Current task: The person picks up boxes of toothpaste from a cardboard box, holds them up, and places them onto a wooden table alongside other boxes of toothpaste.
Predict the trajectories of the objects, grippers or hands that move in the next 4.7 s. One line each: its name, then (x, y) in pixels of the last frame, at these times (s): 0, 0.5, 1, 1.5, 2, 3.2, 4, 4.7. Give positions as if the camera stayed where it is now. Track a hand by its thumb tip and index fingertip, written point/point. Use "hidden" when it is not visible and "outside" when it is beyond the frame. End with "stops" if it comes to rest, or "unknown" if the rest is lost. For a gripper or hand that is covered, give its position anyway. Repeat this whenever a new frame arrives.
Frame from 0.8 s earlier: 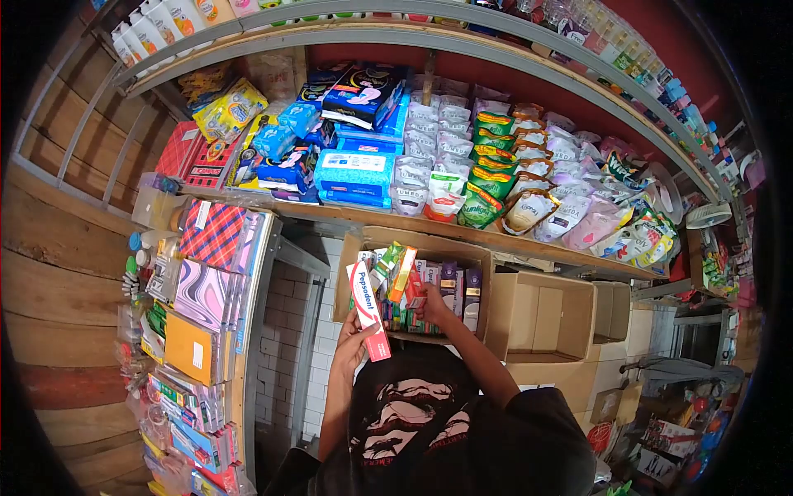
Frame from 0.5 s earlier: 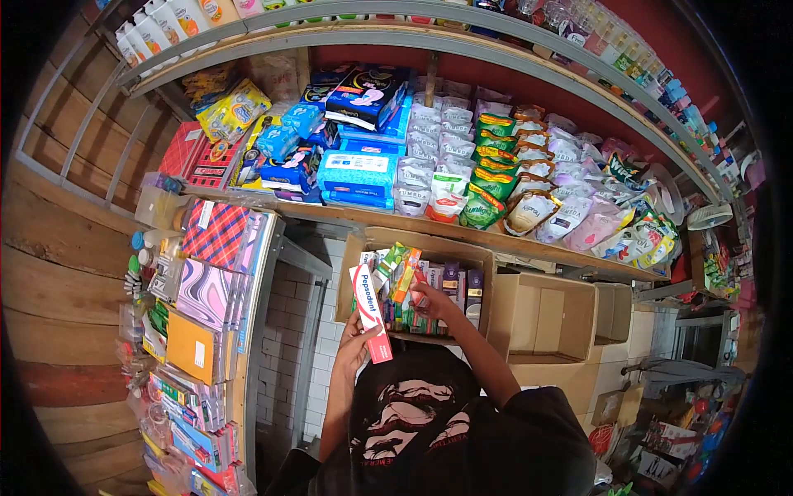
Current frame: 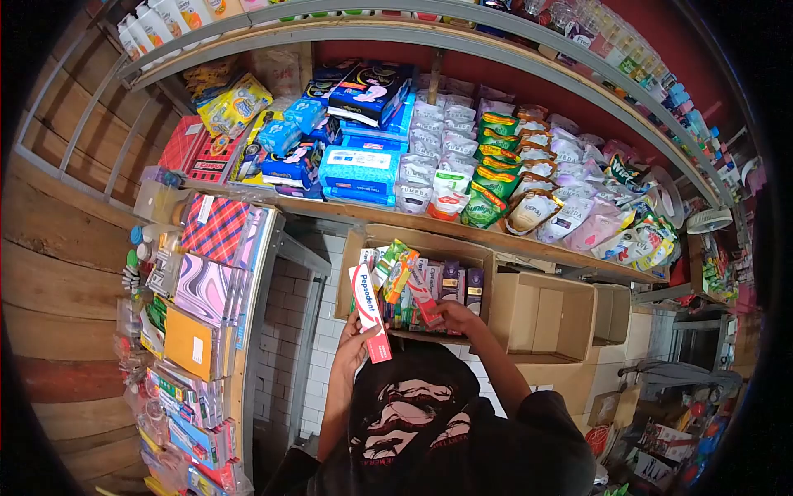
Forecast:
red and white Pepsodent toothpaste box: (369, 312) (375, 312) (381, 319) (381, 335) (371, 401) outside outside outside
red and white Pepsodent toothpaste box: (424, 299) (437, 301) (413, 312) (412, 322) (387, 370) outside outside outside
left hand: (377, 329)/(367, 306) (382, 329)/(372, 305) (385, 336)/(380, 312) (393, 351)/(384, 330) (387, 408)/(374, 395) outside outside outside
right hand: (430, 308)/(423, 307) (440, 335)/(436, 321) (417, 354)/(415, 331) (427, 360)/(418, 340) (420, 392)/(405, 378) outside outside outside

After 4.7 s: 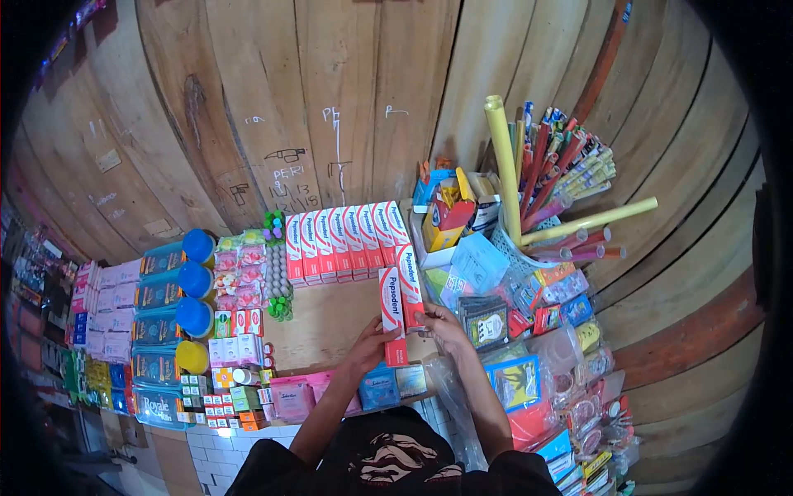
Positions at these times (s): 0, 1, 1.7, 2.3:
red and white Pepsodent toothpaste box: (393, 315) (398, 289) (384, 290) (384, 285)
red and white Pepsodent toothpaste box: (410, 288) (408, 249) (398, 228) (399, 226)
left hand: (398, 331)/(394, 313) (403, 299)/(403, 289) (390, 301)/(391, 289) (392, 297)/(391, 285)
right hand: (416, 314)/(412, 305) (414, 292)/(410, 253) (407, 266)/(403, 232) (412, 264)/(405, 236)

